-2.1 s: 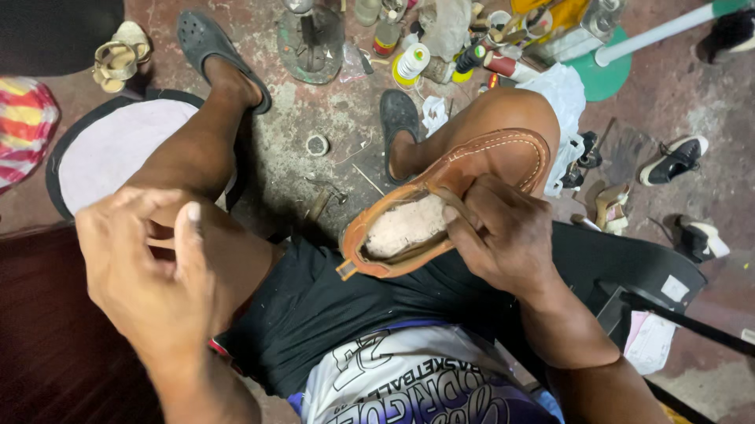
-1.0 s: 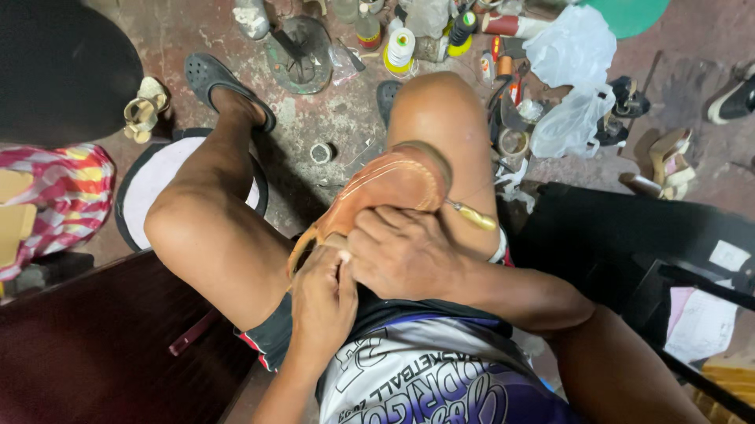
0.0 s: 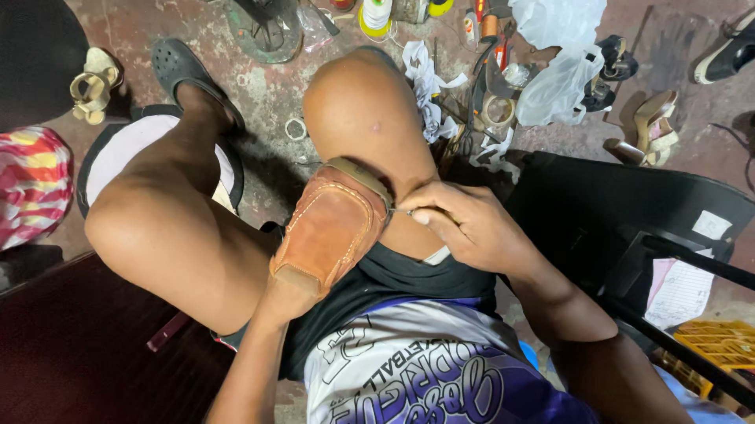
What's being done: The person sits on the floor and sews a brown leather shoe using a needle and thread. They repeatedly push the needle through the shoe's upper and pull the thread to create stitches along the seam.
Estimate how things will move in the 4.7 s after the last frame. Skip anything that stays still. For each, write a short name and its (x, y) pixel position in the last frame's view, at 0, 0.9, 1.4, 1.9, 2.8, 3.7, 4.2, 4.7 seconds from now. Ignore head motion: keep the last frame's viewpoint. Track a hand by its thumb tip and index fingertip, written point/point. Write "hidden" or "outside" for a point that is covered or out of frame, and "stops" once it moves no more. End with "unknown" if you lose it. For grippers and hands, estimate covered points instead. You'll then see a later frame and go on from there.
brown leather shoe: (328, 233) (326, 243) (338, 261) (329, 257) (330, 257) (353, 246) (315, 213) (306, 223)
wooden-handled sewing awl: (422, 213) (397, 216) (385, 220) (373, 217) (449, 145) (438, 192) (431, 220) (430, 209)
thin sewing thread: hidden hidden hidden hidden (388, 189) hidden hidden (383, 243)
left hand: (341, 265)/(330, 226) (339, 275)/(339, 237) (347, 280)/(344, 245) (342, 281)/(341, 247) (309, 320)/(324, 290) (341, 216)/(335, 189) (407, 245)/(374, 169) (404, 247)/(345, 166)
right hand: (415, 215)/(403, 200) (400, 219)/(388, 211) (384, 223)/(377, 215) (380, 223)/(376, 208) (413, 172)/(465, 138) (375, 243)/(381, 201) (394, 241)/(391, 225) (557, 43)/(567, 49)

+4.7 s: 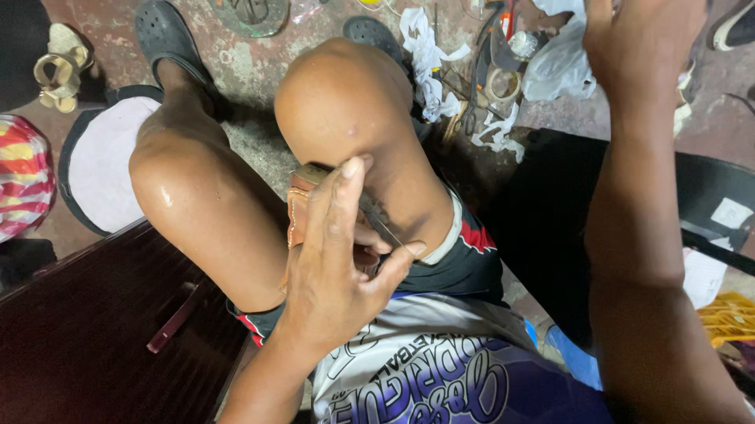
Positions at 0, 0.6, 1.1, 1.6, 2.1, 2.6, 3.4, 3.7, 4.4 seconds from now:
brown leather shoe: (307, 224) (287, 279) (290, 268) (307, 265) (298, 252) (299, 247) (296, 247) (293, 259) (293, 253)
wooden-handled sewing awl: (446, 203) (446, 188) (396, 184) (393, 187) (391, 179) (420, 203) (372, 188) (343, 199) hidden
thin sewing thread: (390, 234) (390, 207) hidden hidden hidden (376, 200) hidden hidden hidden
left hand: (415, 244)/(349, 160) (238, 317)/(231, 312) (330, 306)/(319, 289) (253, 357)/(254, 386) (294, 310)/(259, 293) (300, 288)/(293, 310) (291, 304)/(283, 314) (311, 296)/(316, 288) (232, 312)/(236, 307)
right hand: outside/(606, 2) (425, 207)/(402, 155) (349, 210)/(338, 156) (352, 209)/(355, 158) (350, 208)/(351, 158) (388, 248)/(371, 142) (345, 206)/(360, 190) (311, 217)/(329, 221) (320, 152)/(330, 170)

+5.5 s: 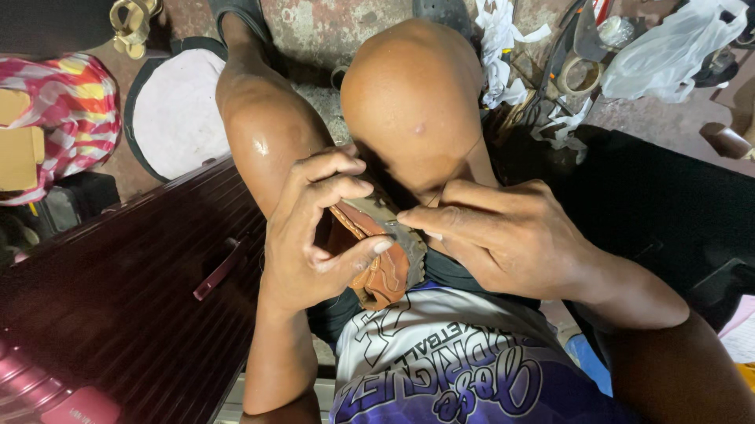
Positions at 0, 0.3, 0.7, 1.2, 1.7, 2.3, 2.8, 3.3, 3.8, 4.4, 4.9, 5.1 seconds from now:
brown leather shoe: (375, 245) (377, 246) (379, 249) (388, 245) (383, 243) (379, 244) (372, 249) (369, 243) (378, 231) (387, 214) (371, 213) (371, 211)
wooden-handled sewing awl: (419, 224) (414, 220) (412, 222) (421, 205) (417, 212) (418, 202) (445, 197) (475, 192) (487, 194) (494, 206) (445, 192) (445, 192)
left hand: (393, 242)/(363, 189) (397, 239)/(365, 185) (402, 229)/(368, 178) (401, 225)/(374, 176) (383, 227)/(368, 183) (387, 224)/(367, 173) (399, 218)/(370, 161) (330, 294)/(306, 272) (339, 295)/(354, 298) (369, 266)/(379, 250) (367, 243)/(376, 203) (355, 235)/(364, 198)
right hand: (430, 242)/(408, 216) (429, 247)/(410, 211) (438, 239)/(410, 198) (463, 218)/(416, 193) (470, 212)/(418, 200) (460, 211)/(419, 194) (424, 208)/(418, 181) (437, 205)/(436, 193) (448, 198)/(435, 184) (485, 204)/(469, 190) (464, 204)/(443, 194) (460, 201)/(445, 193)

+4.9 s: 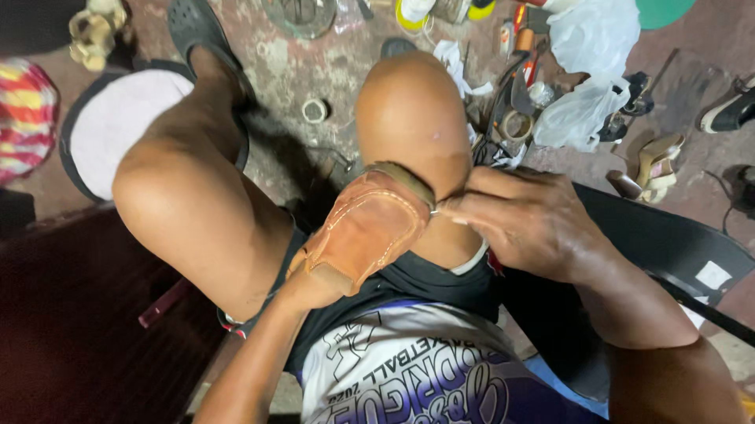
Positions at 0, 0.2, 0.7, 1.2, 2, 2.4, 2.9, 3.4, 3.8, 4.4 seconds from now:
brown leather shoe: (366, 233) (364, 232) (369, 237) (370, 240) (363, 235) (352, 239) (342, 248) (384, 227) (372, 247) (373, 251)
wooden-handled sewing awl: (448, 213) (448, 213) (449, 226) (451, 229) (439, 214) (452, 204) (510, 185) (495, 208) (485, 212) (496, 208)
thin sewing thread: hidden hidden hidden hidden hidden (436, 206) (441, 205) (433, 206) (413, 221) (424, 225)
left hand: (360, 262)/(371, 224) (347, 254)/(358, 219) (345, 252)/(358, 219) (347, 252)/(359, 221) (340, 247)/(356, 222) (343, 256)/(349, 219) (300, 292)/(317, 272) (413, 258)/(352, 162) (402, 287)/(345, 161) (403, 293)/(344, 172)
right hand: (465, 225)/(447, 214) (461, 222)/(448, 214) (460, 233)/(451, 225) (466, 237)/(455, 231) (453, 234)/(453, 221) (432, 217)/(483, 203) (464, 194)/(515, 182) (451, 211)/(499, 204) (447, 213)/(490, 212) (458, 207)/(501, 210)

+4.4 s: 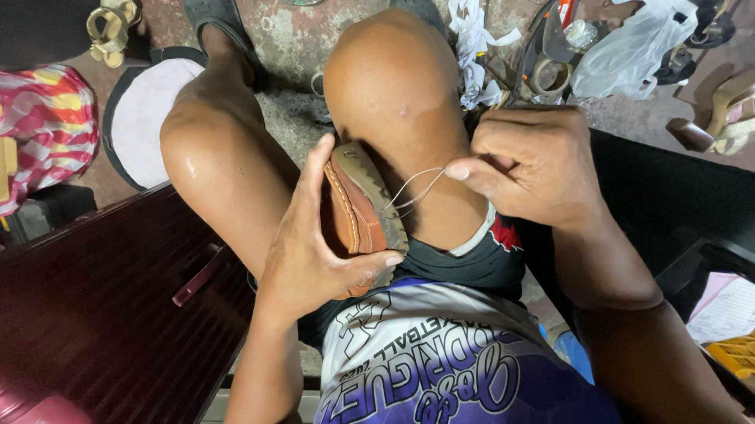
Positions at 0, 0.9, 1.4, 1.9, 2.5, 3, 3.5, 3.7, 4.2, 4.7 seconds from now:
brown leather shoe: (360, 221) (508, 135) (527, 141) (473, 167) (518, 166) (342, 252) (341, 252) (339, 252) (358, 245) (350, 244)
wooden-handled sewing awl: (493, 161) (497, 188) (536, 213) hidden hidden (462, 185) (497, 145) (497, 146) (477, 164) (466, 165)
thin sewing thread: (413, 188) (433, 198) (435, 209) (436, 218) (449, 214) hidden hidden hidden hidden hidden
left hand: (397, 262)/(319, 139) (407, 213)/(404, 187) (448, 240)/(461, 164) (455, 231)/(434, 142) (392, 239)/(406, 180) (334, 286)/(316, 289) (355, 281)/(318, 239) (327, 266)/(317, 269) (308, 290)/(304, 271) (284, 319)/(288, 321)
right hand: (448, 164)/(500, 163) (446, 240)/(446, 177) (479, 236)/(485, 224) outside (467, 193)/(453, 168) (407, 216)/(414, 157) (448, 178)/(465, 113) (446, 179)/(463, 121) (429, 194)/(440, 135) (420, 194)/(428, 136)

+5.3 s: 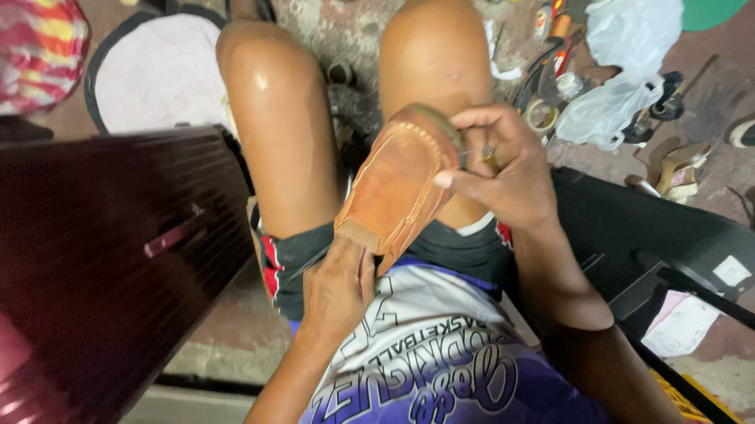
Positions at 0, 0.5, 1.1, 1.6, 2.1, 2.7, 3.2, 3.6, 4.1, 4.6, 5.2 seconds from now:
brown leather shoe: (399, 191) (410, 181) (387, 175) (375, 171) (392, 192) (398, 186) (392, 192) (403, 198) (409, 198) (413, 194) (414, 187)
wooden-handled sewing awl: (488, 155) (480, 176) (452, 159) (426, 145) (489, 135) (509, 179) (444, 179) (454, 185) (450, 172) (455, 165) (447, 167)
thin sewing thread: hidden (433, 170) (426, 162) (423, 75) (439, 141) (481, 127) (481, 127) (481, 127) hidden hidden hidden
left hand: (365, 258)/(364, 242) (369, 230)/(368, 231) (350, 238)/(346, 221) (370, 244)/(374, 243) (288, 254)/(306, 262) (419, 186)/(386, 109) (420, 202)/(383, 119) (415, 191)/(398, 126) (418, 181)/(406, 121) (415, 179)/(406, 127) (428, 175)/(411, 113)
right hand: (440, 180)/(458, 127) (441, 219)/(454, 119) (431, 171)/(439, 157) (385, 143)/(401, 146) (490, 86)/(480, 109) (477, 173)/(464, 156) (451, 196)/(430, 166) (472, 190)/(441, 164) (467, 171)/(446, 162) (478, 170)/(446, 162) (478, 173)/(456, 160)

